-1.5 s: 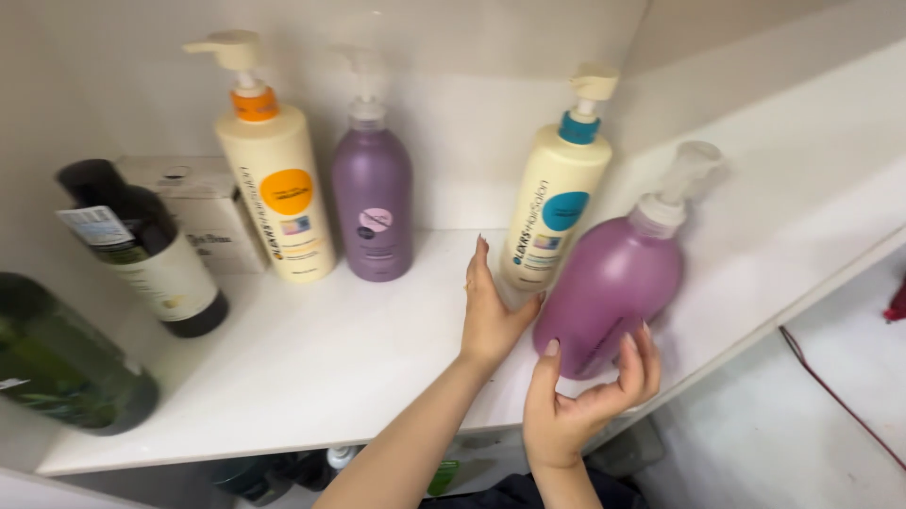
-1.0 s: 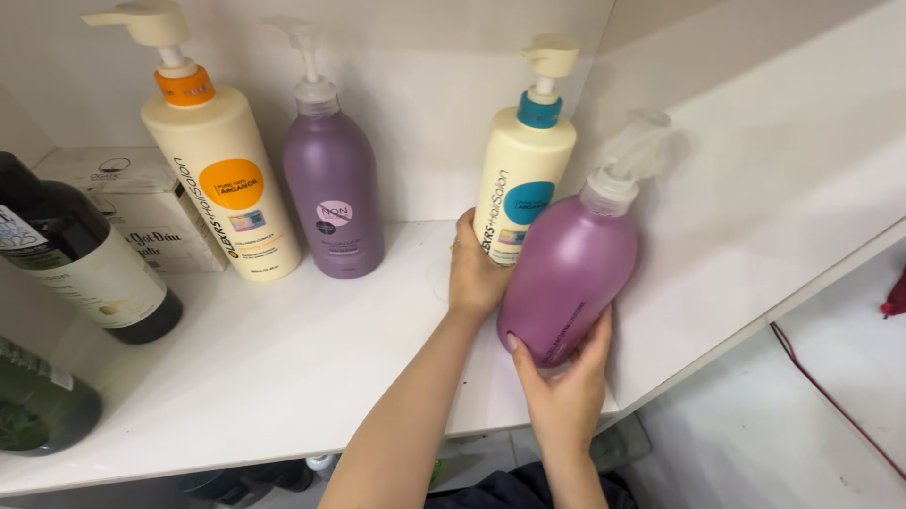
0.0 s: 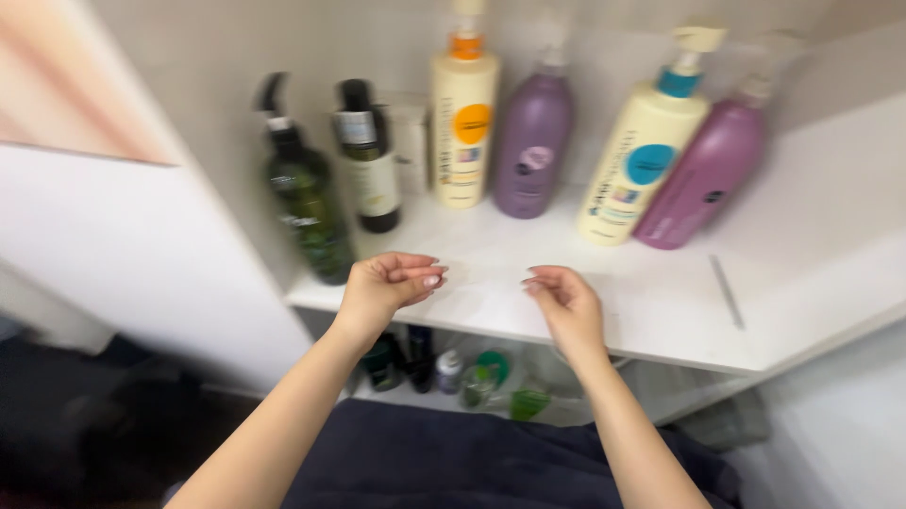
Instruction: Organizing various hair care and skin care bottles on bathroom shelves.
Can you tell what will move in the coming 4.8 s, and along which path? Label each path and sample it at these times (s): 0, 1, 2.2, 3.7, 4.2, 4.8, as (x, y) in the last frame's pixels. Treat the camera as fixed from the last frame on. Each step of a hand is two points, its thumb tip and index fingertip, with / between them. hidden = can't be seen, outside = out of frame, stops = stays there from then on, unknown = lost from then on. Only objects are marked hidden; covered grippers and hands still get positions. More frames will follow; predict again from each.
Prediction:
left hand: (437, 282)/(431, 262) (89, 361)/(91, 349) (427, 302)/(417, 302) (209, 420)/(234, 407) (465, 413)/(467, 423) (469, 395)/(469, 395)
right hand: (530, 289)/(533, 270) (145, 438)/(138, 348) (510, 287)/(506, 281) (154, 349)/(178, 365) (461, 355)/(450, 351) (548, 393)/(545, 389)

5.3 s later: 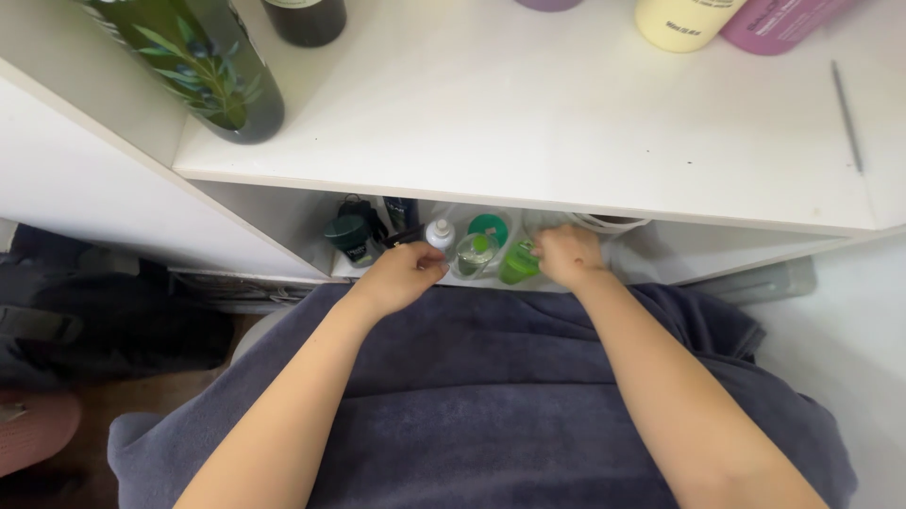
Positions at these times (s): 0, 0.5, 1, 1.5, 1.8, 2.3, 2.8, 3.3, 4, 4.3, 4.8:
green Simple face wash tube: (520, 263) (488, 267) (511, 261) (659, 23) (627, 15) (656, 20) stops
clear Simple micellar water bottle: (476, 254) (476, 254) (476, 254) (476, 254) (476, 254) (476, 254) (464, 250) (469, 251) (520, 245) (538, 203) (515, 56)
left hand: (441, 272)/(442, 260) (485, 308)/(485, 279) (486, 330)/(512, 282) (677, 91)/(659, 14) (655, 57)/outside (537, 180)/(521, 146) (445, 285)/(432, 271) (443, 294)/(430, 266) (511, 340)/(502, 245) (516, 309)/(511, 243) (502, 217)/(459, 95)
right hand: (541, 257)/(545, 256) (534, 209)/(534, 222) (552, 339)/(531, 317) (613, 153)/(647, 102) (606, 152)/(652, 77) (545, 212)/(546, 205) (471, 249)/(469, 237) (468, 269)/(465, 232) (535, 216)/(600, 112) (659, 120)/(620, 109) (488, 174)/(517, 71)

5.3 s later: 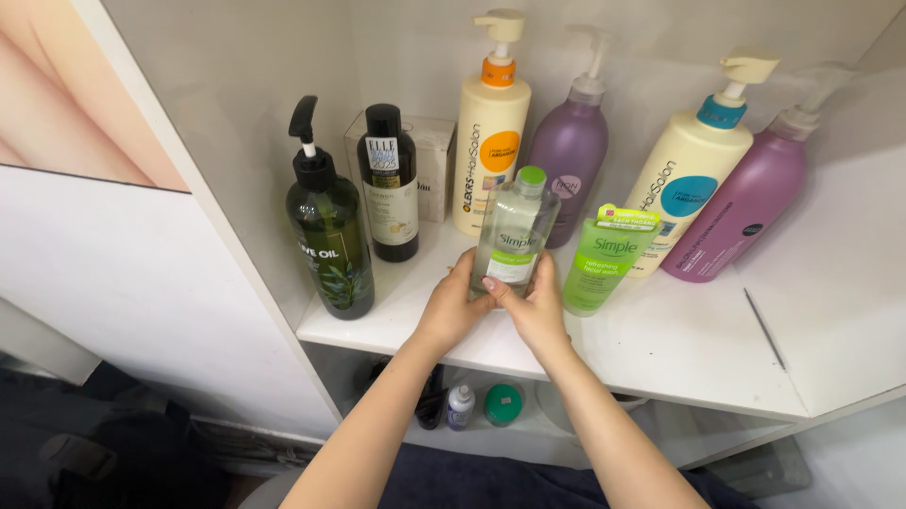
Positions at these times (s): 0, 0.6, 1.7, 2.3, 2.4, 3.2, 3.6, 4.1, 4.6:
white and purple spray bottle: (460, 406) hidden (459, 429) (557, 431) (610, 414) (704, 290) (658, 326) stops
left hand: (500, 303)/(481, 250) (454, 399)/(451, 392) (449, 450)/(434, 425) (577, 496)/(553, 432) (627, 490)/(596, 420) (687, 348)/(671, 300) (668, 374)/(632, 305) (427, 394)/(426, 390) (406, 414)/(395, 401)
right hand: (483, 281)/(526, 240) (488, 418)/(482, 407) (459, 428)/(469, 422) (561, 389)/(563, 376) (588, 402)/(598, 367) (661, 322)/(697, 305) (682, 345)/(756, 324) (481, 417)/(479, 414) (444, 403)/(432, 386)

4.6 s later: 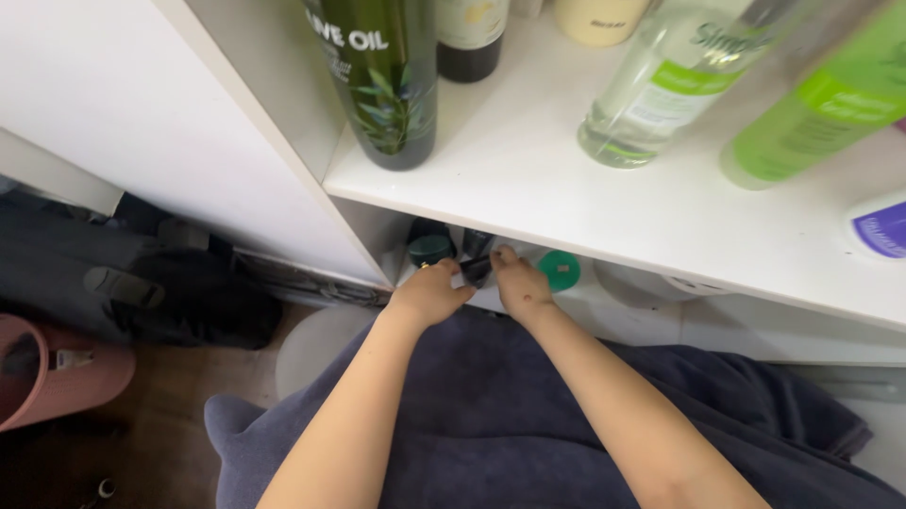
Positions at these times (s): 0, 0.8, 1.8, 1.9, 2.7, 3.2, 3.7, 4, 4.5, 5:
dark brown tube: (476, 270) (507, 297) (523, 61) (522, 55) (534, 74) stops
dark green shampoo bottle: (430, 250) (430, 250) (430, 250) (430, 250) (434, 265) (435, 259) (429, 283) (433, 270) (439, 245) (507, 311)
left hand: (470, 289)/(454, 274) (482, 343)/(477, 282) (524, 106)/(490, 56) (524, 115)/(484, 61) (416, 258)/(414, 252) (410, 254)/(411, 233) (405, 264)/(402, 252) (429, 289)/(420, 260) (438, 237)/(421, 235) (450, 224)/(454, 267)
right hand: (508, 279)/(493, 259) (532, 289)/(537, 291) (516, 146)/(553, 84) (514, 162)/(544, 98) (455, 288)/(443, 242) (433, 267)/(445, 251) (434, 291)/(427, 274) (419, 284)/(427, 261) (423, 271)/(450, 229) (501, 366)/(499, 296)

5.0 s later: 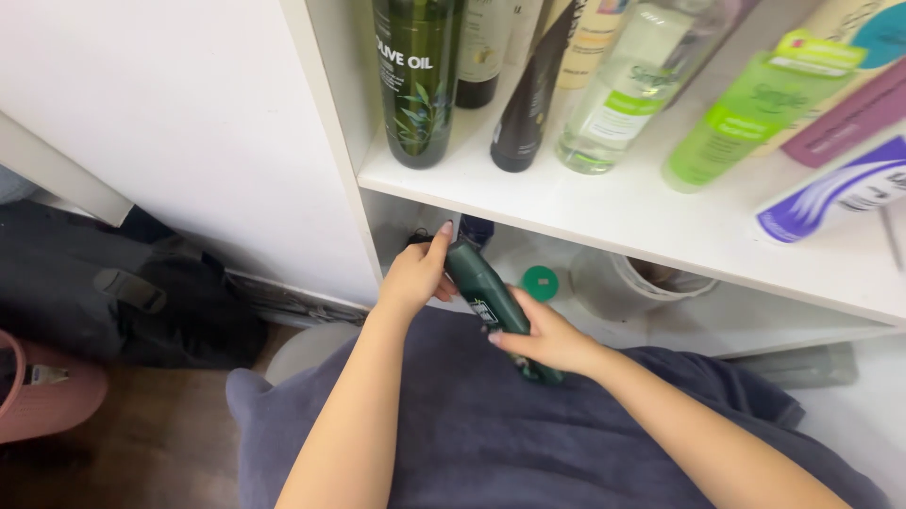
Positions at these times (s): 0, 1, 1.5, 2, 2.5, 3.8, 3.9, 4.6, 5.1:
white and purple spray bottle: (835, 191) (835, 191) (835, 191) (835, 191) hidden (824, 165) (806, 160) (782, 150) (782, 150)
dark green shampoo bottle: (495, 308) (720, 148) (667, 198) stops
navy Clear shampoo bottle: (476, 230) (476, 230) (467, 240) (459, 249) (453, 275) outside (905, 209) (870, 165) (870, 165)
left hand: (452, 226)/(451, 267) (672, 243)/(648, 191) (562, 283)/(555, 241) (437, 288)/(430, 276) (432, 296)/(425, 269) (851, 260)/(799, 153) (834, 243)/(799, 153) (789, 226)/(743, 150) (522, 337)/(513, 320)
right hand: (493, 349)/(490, 291) (684, 197)/(766, 136) (580, 333)/(564, 312) (458, 252)/(469, 230) (457, 293)/(445, 257) (869, 262)/outside (855, 248)/outside (855, 205)/outside (598, 341)/(590, 326)

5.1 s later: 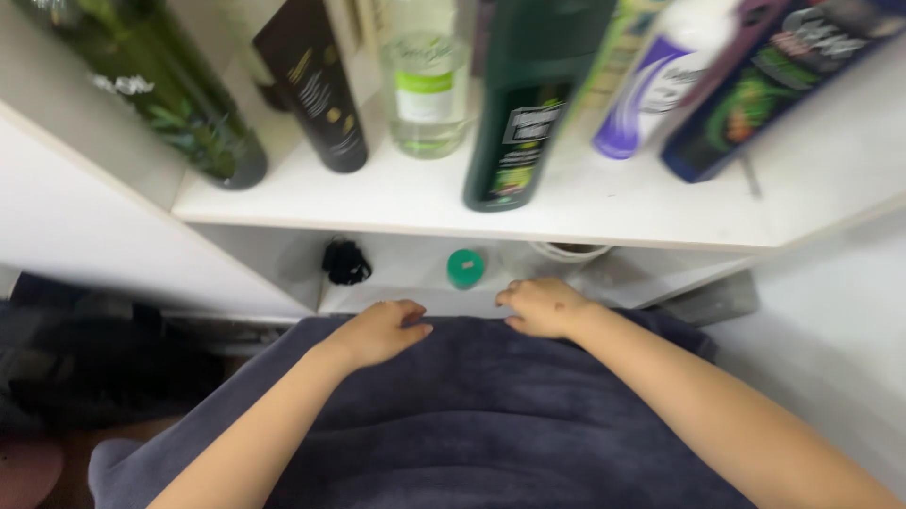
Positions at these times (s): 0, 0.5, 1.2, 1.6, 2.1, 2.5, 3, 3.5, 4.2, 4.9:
green cream jar: (464, 271) (464, 273) (444, 278) (405, 267) (437, 286) (414, 290) (426, 299) (423, 289) (432, 283) (431, 288)
green jar lid: (466, 266) (467, 267) (450, 271) (426, 260) (457, 272) (429, 289) (451, 303) (460, 291) (495, 279) (463, 288)
left hand: (424, 332)/(420, 315) (409, 315)/(398, 304) (392, 295)/(377, 288) (377, 230)/(397, 260) (406, 263)/(421, 262) (382, 270)/(421, 281) (395, 270)/(426, 301) (387, 266)/(421, 292) (385, 261)/(440, 278) (392, 263)/(443, 283)
right hand: (512, 320)/(504, 306) (458, 290)/(452, 248) (439, 295)/(442, 255) (401, 281)/(404, 229) (419, 281)/(430, 256) (395, 339)/(394, 282) (414, 325)/(421, 269) (433, 357)/(428, 252) (494, 357)/(452, 257) (462, 351)/(422, 276)

